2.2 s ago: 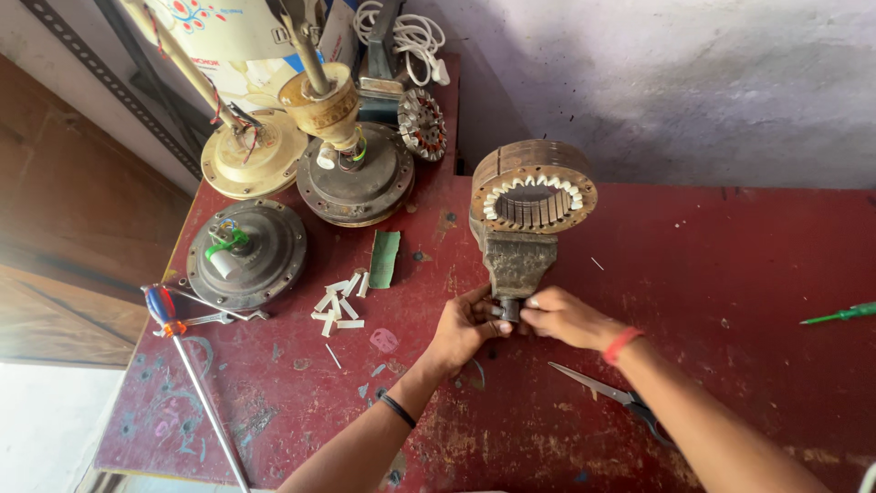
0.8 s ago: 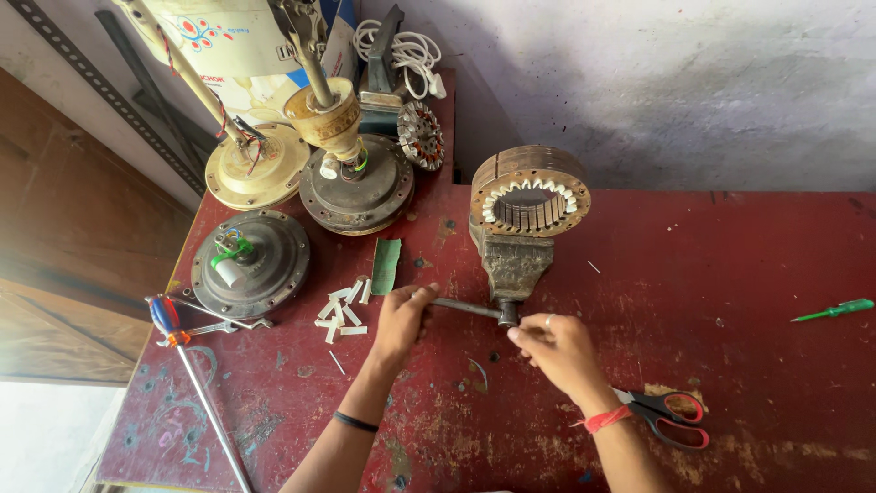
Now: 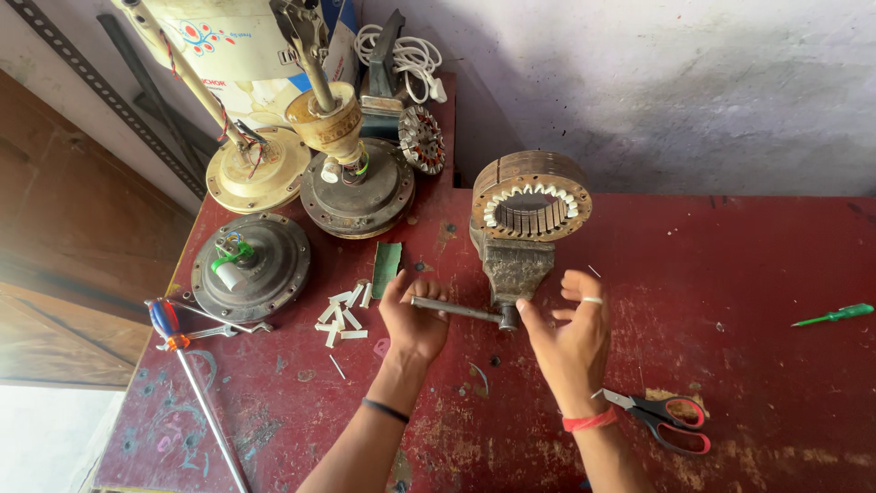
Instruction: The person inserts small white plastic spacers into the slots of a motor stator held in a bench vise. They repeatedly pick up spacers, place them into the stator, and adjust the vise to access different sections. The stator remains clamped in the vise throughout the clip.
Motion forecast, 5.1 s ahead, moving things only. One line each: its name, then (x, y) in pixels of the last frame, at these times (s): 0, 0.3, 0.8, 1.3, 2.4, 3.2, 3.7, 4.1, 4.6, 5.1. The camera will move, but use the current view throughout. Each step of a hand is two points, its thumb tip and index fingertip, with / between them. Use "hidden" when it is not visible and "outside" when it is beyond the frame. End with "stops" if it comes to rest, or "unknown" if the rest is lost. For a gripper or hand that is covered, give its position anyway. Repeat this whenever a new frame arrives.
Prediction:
metal vise handle bar: (458, 310) (456, 313) (454, 310) (464, 302) (481, 308) (502, 318) stops
small white plastic spacer: hidden hidden hidden hidden hidden hidden hidden (353, 325) (437, 310) (441, 331)
left hand: (402, 273)/(413, 300) (403, 240)/(432, 246) (395, 229)/(462, 220) (403, 219)/(471, 212) (434, 249)/(437, 271) (354, 310)/(341, 294) (362, 335)/(362, 328) (363, 321)/(361, 317) (432, 316)/(430, 313) (432, 335)/(434, 329)
right hand: (522, 302)/(569, 277) (516, 277)/(538, 266) (493, 290)/(526, 241) (495, 288)/(524, 241) (490, 287)/(526, 237) (555, 354)/(562, 339) (553, 386)/(557, 357) (520, 333)/(527, 322) (520, 329)/(527, 318) (580, 404)/(578, 373)

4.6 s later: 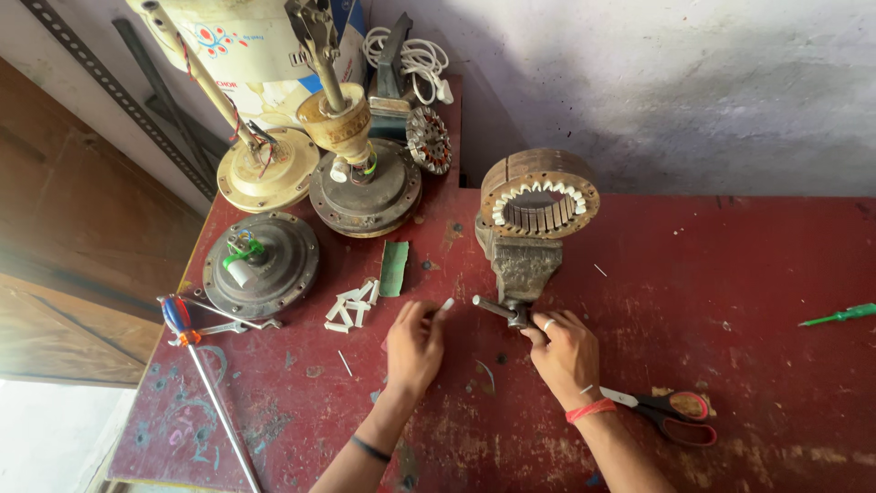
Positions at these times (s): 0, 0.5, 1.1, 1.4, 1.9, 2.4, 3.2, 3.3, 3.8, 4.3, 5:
red and black scissors: (645, 405) (642, 406) (550, 399) (515, 392) (527, 389) (522, 369) (514, 367) (514, 364) (515, 373) (523, 368) (518, 356)
small white plastic spacer: (445, 307) (449, 328) (443, 339) stops
left hand: (440, 313)/(438, 310) (440, 332)/(442, 326) (435, 333)/(439, 330) (438, 335)/(436, 331) (442, 332)/(428, 312) (443, 332)/(430, 312) (457, 326)/(433, 317) (456, 322)/(435, 316) (456, 326)/(435, 309) (457, 330)/(436, 315) (453, 328)/(440, 308)
right hand: (528, 327)/(535, 316) (587, 402)/(585, 371) (511, 385)/(513, 384) (471, 375)/(479, 363) (482, 355)/(481, 352) (485, 361)/(467, 332) (484, 365)/(464, 345) (483, 366)/(463, 346) (482, 367)/(464, 350) (484, 358)/(470, 335) (483, 371)/(466, 341)

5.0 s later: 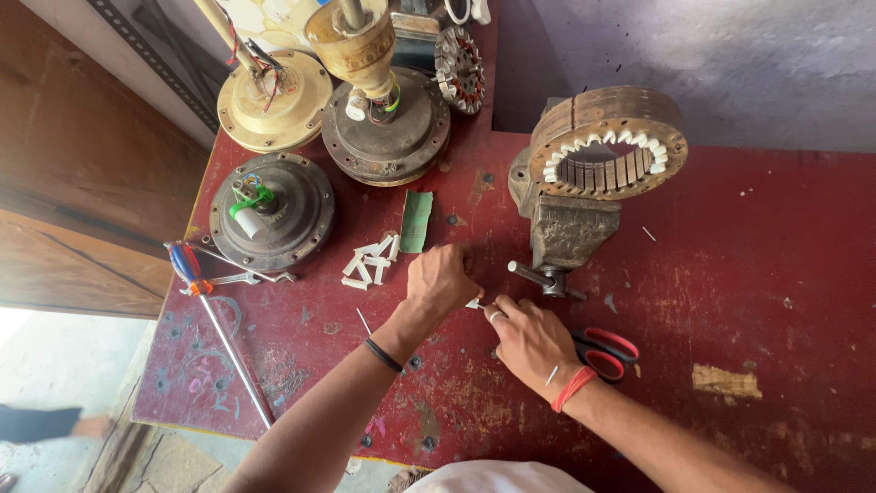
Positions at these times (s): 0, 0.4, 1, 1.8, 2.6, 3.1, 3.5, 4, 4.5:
left hand: (479, 292)/(465, 270) (482, 293)/(468, 269) (484, 296)/(463, 279) (482, 291)/(470, 280) (477, 345)/(481, 313) (477, 342)/(480, 309) (479, 335)/(480, 310) (480, 336)/(482, 312) (482, 336)/(481, 317)
right hand: (510, 339)/(493, 308) (509, 343)/(492, 319) (512, 329)/(500, 300) (499, 329)/(500, 321) (503, 314)/(507, 309) (498, 312)/(506, 310) (497, 312)/(505, 310) (493, 313)/(502, 305) (498, 307)/(508, 311)

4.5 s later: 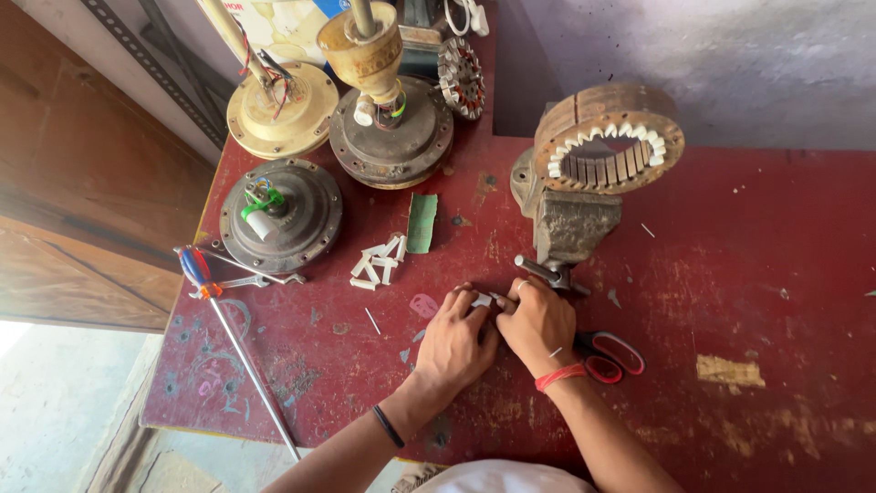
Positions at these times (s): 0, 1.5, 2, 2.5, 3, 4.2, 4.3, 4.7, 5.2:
red and black scissors: (575, 338) (583, 347) (577, 331) (559, 316) (563, 321) (579, 344) (581, 345) (574, 323) (573, 315)
left hand: (490, 329)/(488, 311) (487, 317)/(470, 304) (469, 312)/(469, 280) (469, 311)/(474, 287) (470, 310)/(478, 282) (469, 306)/(482, 290) (470, 295)/(476, 277) (476, 294)/(461, 278) (481, 298)/(469, 278)
right hand: (503, 301)/(513, 305) (519, 310)/(518, 305) (506, 313)/(501, 303) (504, 308)/(493, 290) (503, 314)/(495, 307) (511, 328)/(511, 322) (515, 326)/(512, 318) (509, 305)/(505, 296) (515, 309)/(506, 295)

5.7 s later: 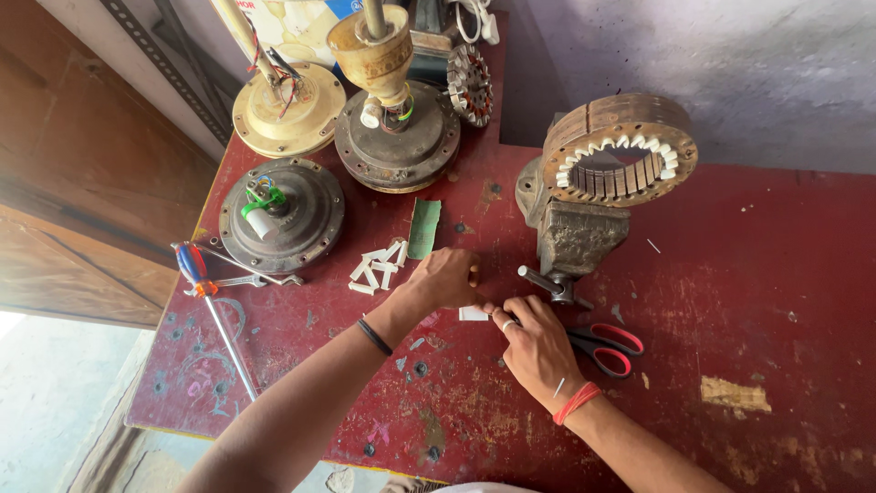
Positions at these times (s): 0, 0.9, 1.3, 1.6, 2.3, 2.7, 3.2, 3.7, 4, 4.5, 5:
red and black scissors: (569, 337) (567, 357) (590, 375) (585, 373) (574, 349) (564, 347) (576, 358) (571, 356) (567, 352) (577, 365) (570, 362)
left hand: (487, 309)/(470, 285) (489, 304)/(474, 282) (463, 331)/(469, 310) (481, 365)/(478, 318) (486, 356)/(480, 319) (488, 352)/(484, 324) (486, 352)/(483, 324) (485, 351)/(483, 324) (485, 356)/(482, 328) (485, 350)/(487, 329) (486, 345)/(488, 331)
right hand: (520, 334)/(499, 307) (521, 356)/(498, 333) (534, 352)/(521, 330) (510, 321)/(517, 320) (503, 316)/(507, 315) (500, 326)/(502, 313) (504, 321)/(512, 325) (499, 330)/(506, 323) (497, 323)/(501, 314) (498, 326)/(511, 326) (496, 326)/(505, 318)

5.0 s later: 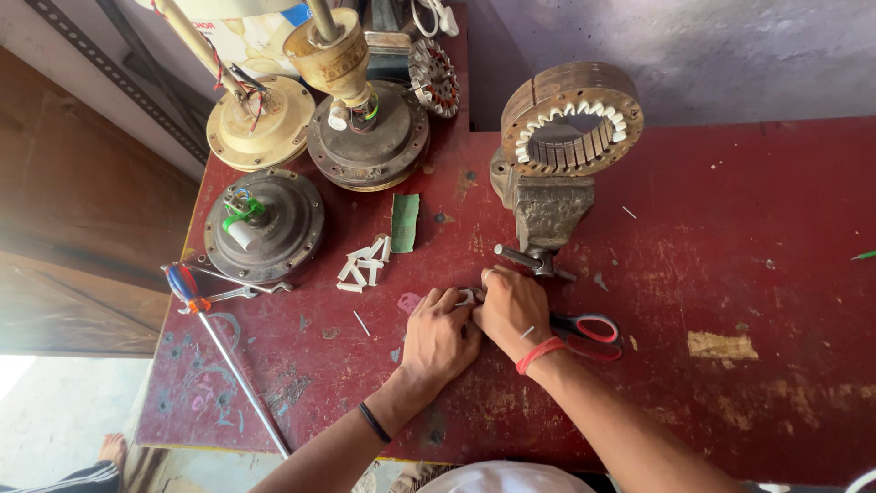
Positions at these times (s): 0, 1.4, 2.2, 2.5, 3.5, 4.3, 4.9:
red and black scissors: (552, 323) (548, 327) (544, 324) (578, 341) (652, 357) stops
small white plastic spacer: (467, 296) (468, 292) (467, 293) (466, 294) (495, 256) (494, 157) (513, 154)
left hand: (473, 319)/(474, 307) (468, 315)/(472, 300) (470, 314)/(472, 299) (472, 313)/(473, 296) (499, 238)/(492, 244) (485, 134)/(478, 143) (507, 149)/(500, 151)
right hand: (483, 301)/(490, 293) (482, 299)/(487, 289) (480, 300)/(483, 291) (508, 315)/(512, 317) (546, 302)/(553, 301) (547, 307)/(551, 300) (519, 169)/(525, 145)

